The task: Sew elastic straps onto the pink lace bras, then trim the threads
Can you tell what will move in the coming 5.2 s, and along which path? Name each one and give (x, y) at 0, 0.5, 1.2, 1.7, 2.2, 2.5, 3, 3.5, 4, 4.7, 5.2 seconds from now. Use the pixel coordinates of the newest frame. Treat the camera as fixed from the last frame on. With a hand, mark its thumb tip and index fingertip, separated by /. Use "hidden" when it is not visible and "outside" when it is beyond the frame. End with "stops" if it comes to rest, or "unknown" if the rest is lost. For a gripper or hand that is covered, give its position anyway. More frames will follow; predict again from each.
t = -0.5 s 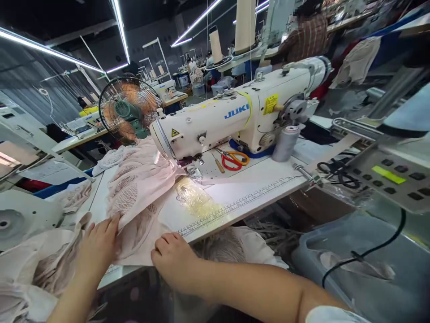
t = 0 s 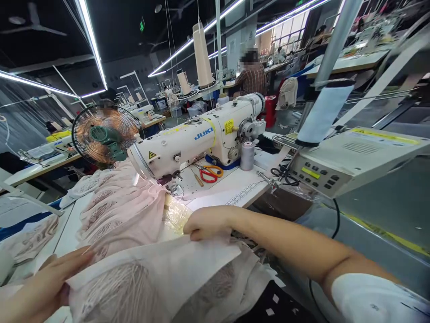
pink lace bra: (144, 278) (136, 246) (137, 230) (139, 234) (136, 236) (114, 245) (113, 237) (118, 232) (115, 229) (115, 226) (117, 223)
right hand: (193, 238)/(195, 242) (175, 231)/(173, 227) (168, 233)/(160, 223) (168, 233)/(161, 223) (167, 233)/(161, 221) (174, 226)/(170, 223) (179, 227)/(180, 228) (180, 224)/(179, 223) (179, 217)/(177, 219) (180, 216)/(178, 216) (181, 225)/(172, 212)

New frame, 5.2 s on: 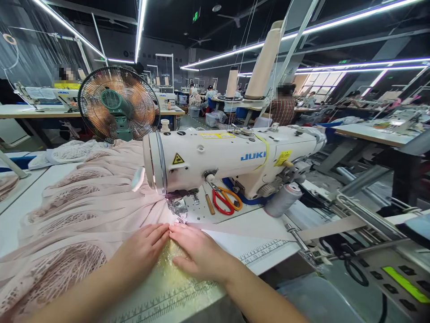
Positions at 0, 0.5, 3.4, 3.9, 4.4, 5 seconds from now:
pink lace bra: (77, 260) (71, 241) (85, 188) stops
pink lace bra: hidden hidden outside (56, 302) (68, 250) (66, 257)
left hand: (161, 246)/(174, 236) (154, 226)/(166, 219) unknown
right hand: (173, 262)/(166, 235) (172, 263)/(167, 237) outside (177, 242)/(165, 236) (167, 224)/(165, 227) (184, 275)/(176, 267)

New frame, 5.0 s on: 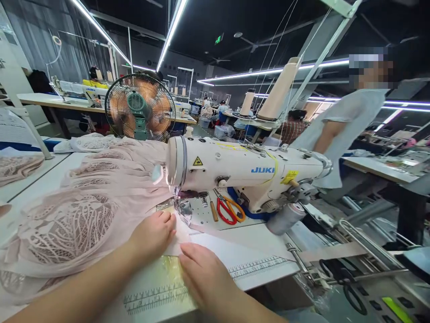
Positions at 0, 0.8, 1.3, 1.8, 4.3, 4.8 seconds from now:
pink lace bra: (84, 231) (85, 226) (87, 222) (88, 218) (145, 221) (133, 223)
left hand: (172, 229)/(174, 224) (170, 232)/(172, 235) (159, 234)/(170, 225) (160, 222)/(167, 215) unknown
right hand: (185, 270)/(178, 262) (172, 266)/(171, 241) (168, 260)/(168, 237) (173, 259)/(171, 242) (160, 247)/(161, 234) (250, 182)/(249, 192)

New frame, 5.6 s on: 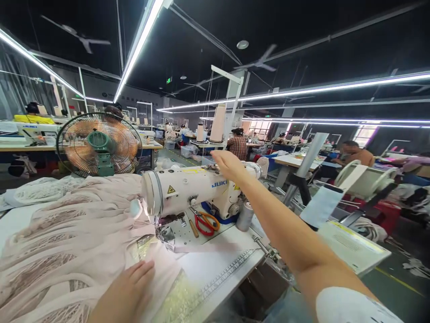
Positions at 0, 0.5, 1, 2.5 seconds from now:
pink lace bra: (91, 283) (69, 319) (78, 306) (105, 273)
left hand: (149, 289)/(156, 271) (153, 290)/(157, 268) (156, 263)/(158, 250) (153, 266)/(158, 265)
right hand: (213, 158)/(210, 166) (167, 314)/(158, 291) (176, 304)/(166, 280) (158, 299)/(156, 267)

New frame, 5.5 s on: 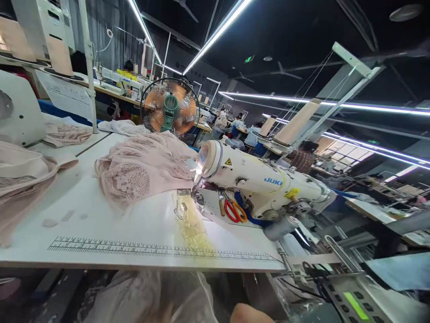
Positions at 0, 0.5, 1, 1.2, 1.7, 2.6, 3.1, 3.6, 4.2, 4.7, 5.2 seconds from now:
pink lace bra: hidden (149, 233) (135, 187) (132, 188) (137, 186) (144, 183) (136, 186) (142, 184) (130, 208) (136, 245) (127, 233)

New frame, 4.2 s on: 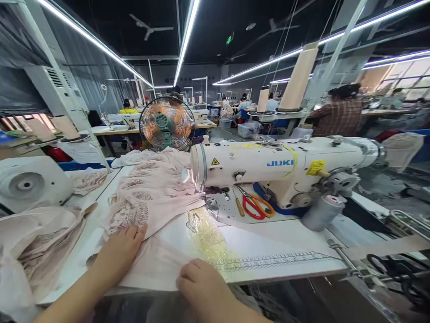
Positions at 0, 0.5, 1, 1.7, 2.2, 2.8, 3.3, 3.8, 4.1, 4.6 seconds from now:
pink lace bra: (138, 238) (152, 273) (145, 261) (166, 246) (143, 233) (147, 228) (146, 224) (143, 229) (142, 222) (141, 217)
left hand: (127, 238)/(142, 226) (139, 224)/(136, 224) unknown

